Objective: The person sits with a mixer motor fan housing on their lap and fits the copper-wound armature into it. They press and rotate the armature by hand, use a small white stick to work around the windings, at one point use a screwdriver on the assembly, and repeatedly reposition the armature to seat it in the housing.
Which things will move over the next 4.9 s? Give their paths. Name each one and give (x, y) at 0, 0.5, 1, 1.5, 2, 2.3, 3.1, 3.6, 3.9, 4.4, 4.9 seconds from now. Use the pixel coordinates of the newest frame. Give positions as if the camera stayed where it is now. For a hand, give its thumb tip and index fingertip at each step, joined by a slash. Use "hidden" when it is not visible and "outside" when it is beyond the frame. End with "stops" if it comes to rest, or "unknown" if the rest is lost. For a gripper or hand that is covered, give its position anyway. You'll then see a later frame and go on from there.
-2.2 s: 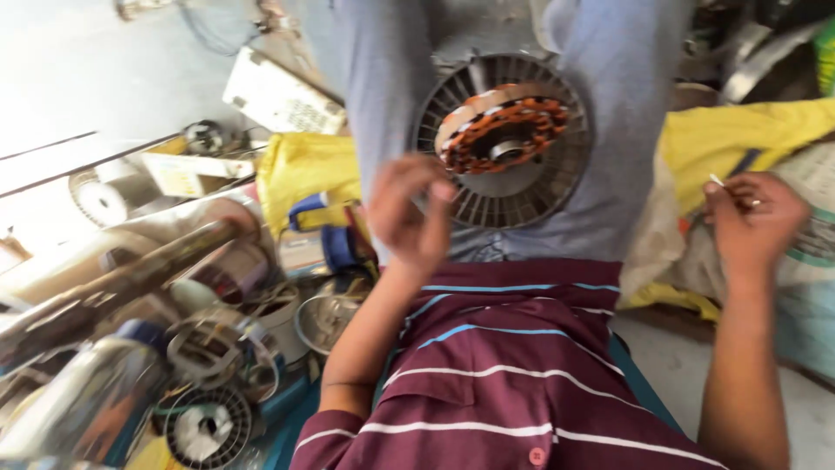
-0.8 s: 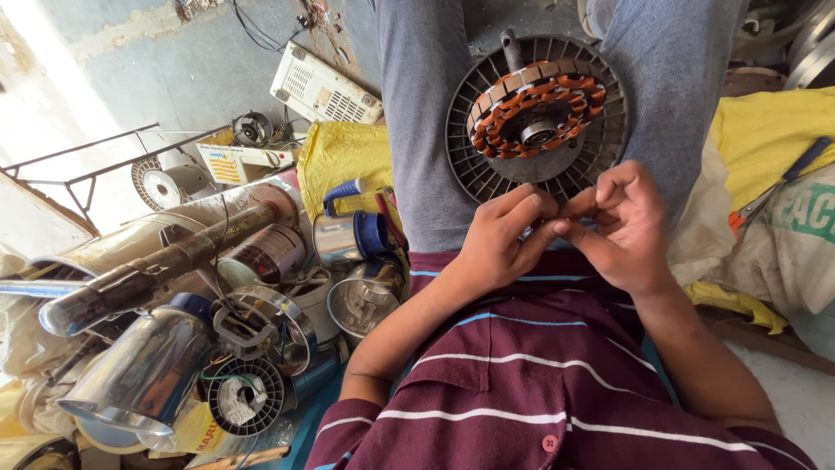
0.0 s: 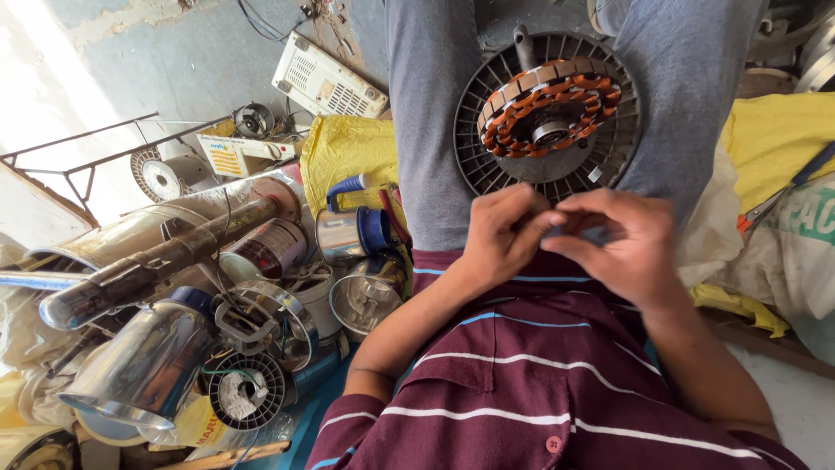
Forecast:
copper-wound armature with shaft: (548, 108) (548, 108) (554, 114) (567, 139) (569, 147) (566, 146) (566, 145) (558, 141) (550, 134) (536, 134) (543, 131)
small white insulation strip: hidden hidden (604, 100) (593, 154) (587, 161) (585, 163) (577, 161) (572, 159) (575, 159) (570, 197) (568, 173)
left hand: (558, 215)/(542, 214) (569, 194)/(560, 194) (576, 121)/(558, 70) (571, 154)/(569, 150) (556, 164)/(570, 158) (556, 165)/(572, 161) (551, 168)/(575, 156) (564, 169)/(546, 113) (575, 163)/(506, 67) (563, 150)/(504, 73) (575, 156)/(535, 98)
right hand: (557, 231)/(569, 204) (569, 202)/(589, 195) (610, 91)/(618, 95) (598, 148)/(601, 154) (590, 163)/(599, 161) (591, 162)/(596, 165) (597, 152)/(591, 149) (590, 152)/(582, 150) (586, 160)/(612, 133) (580, 196)/(646, 164) (577, 180)/(643, 163)

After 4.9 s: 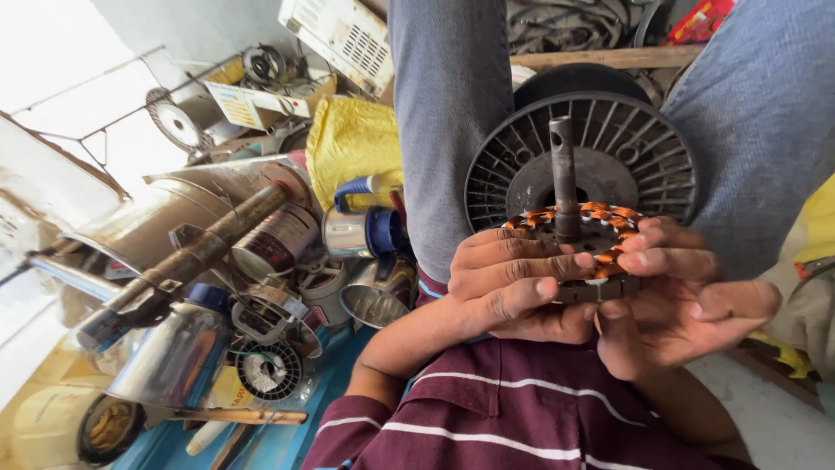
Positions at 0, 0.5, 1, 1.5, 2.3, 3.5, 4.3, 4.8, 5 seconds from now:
copper-wound armature with shaft: (571, 248) (589, 272) (589, 268) (588, 234) (594, 265) (592, 212) (592, 206) (596, 205) (592, 213)
small white insulation strip: (634, 268) (634, 268) (634, 268) (611, 277) (571, 293) (631, 206) (627, 201) (623, 205) (619, 211)
left hand: (604, 307)/(555, 278) (601, 309)/(547, 274) (579, 296)/(550, 230) (575, 254)/(557, 187) (588, 378)/(556, 318) (603, 244)/(602, 215) (604, 243)/(609, 225) (600, 243)/(607, 223) (600, 251)/(609, 228)
right hand: (607, 297)/(694, 299) (626, 306)/(704, 254) (750, 287)/(783, 257) (648, 275)/(656, 270) (579, 315)/(589, 309) (646, 223)/(650, 232) (631, 218)/(642, 229) (632, 231)/(638, 236) (628, 237)/(630, 240)

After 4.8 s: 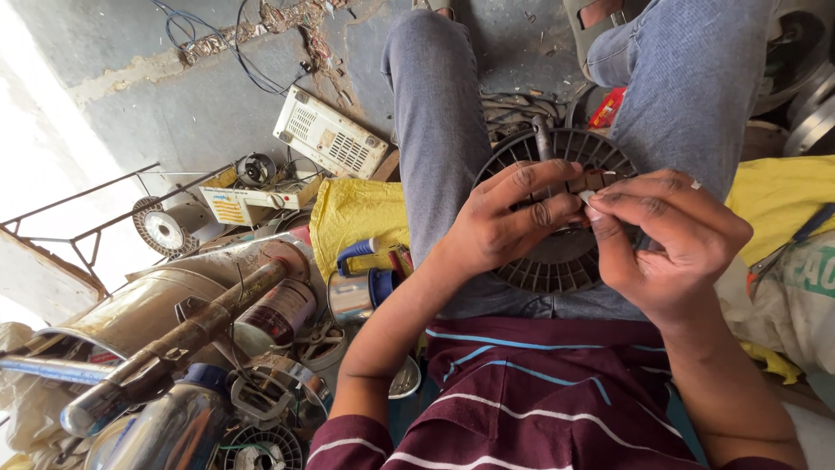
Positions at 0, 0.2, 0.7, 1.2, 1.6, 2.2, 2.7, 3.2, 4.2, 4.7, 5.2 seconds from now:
copper-wound armature with shaft: (569, 188) (567, 193) (574, 201) (585, 196) (592, 195) (595, 203) (580, 251) (565, 244) (583, 262) (575, 271) (577, 263)
left hand: (575, 223)/(579, 198) (577, 228)/(581, 200) (605, 223)/(582, 183) (609, 202)/(549, 131) (593, 198)/(557, 134) (608, 210)/(561, 147) (600, 267)/(569, 227) (610, 290)/(561, 267) (589, 313)/(557, 265) (569, 297)/(533, 214) (580, 280)/(557, 196)
right hand: (597, 198)/(602, 198) (595, 201)/(598, 199) (608, 217)/(625, 176) (602, 201)/(656, 178) (602, 208)/(632, 172) (589, 195)/(653, 185) (610, 265)/(647, 227) (590, 294)/(653, 261) (615, 294)/(638, 251) (591, 295)/(607, 269) (569, 321)/(610, 273)

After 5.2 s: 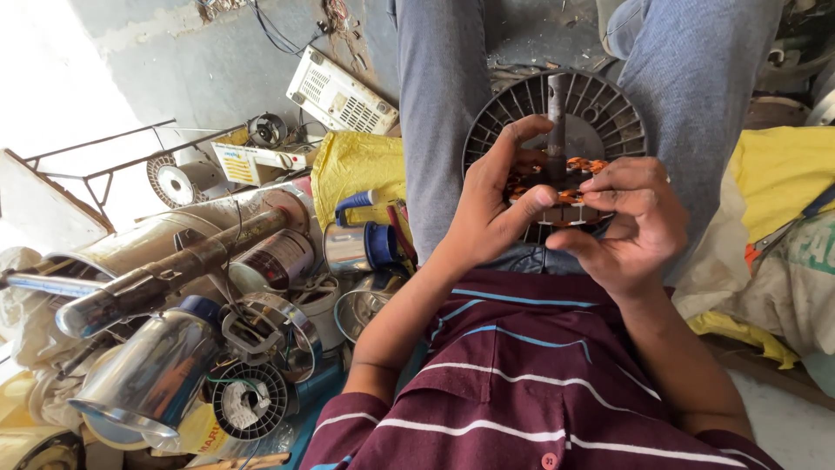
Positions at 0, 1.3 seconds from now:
left hand: (558, 197)/(544, 125) (565, 213)/(547, 138)

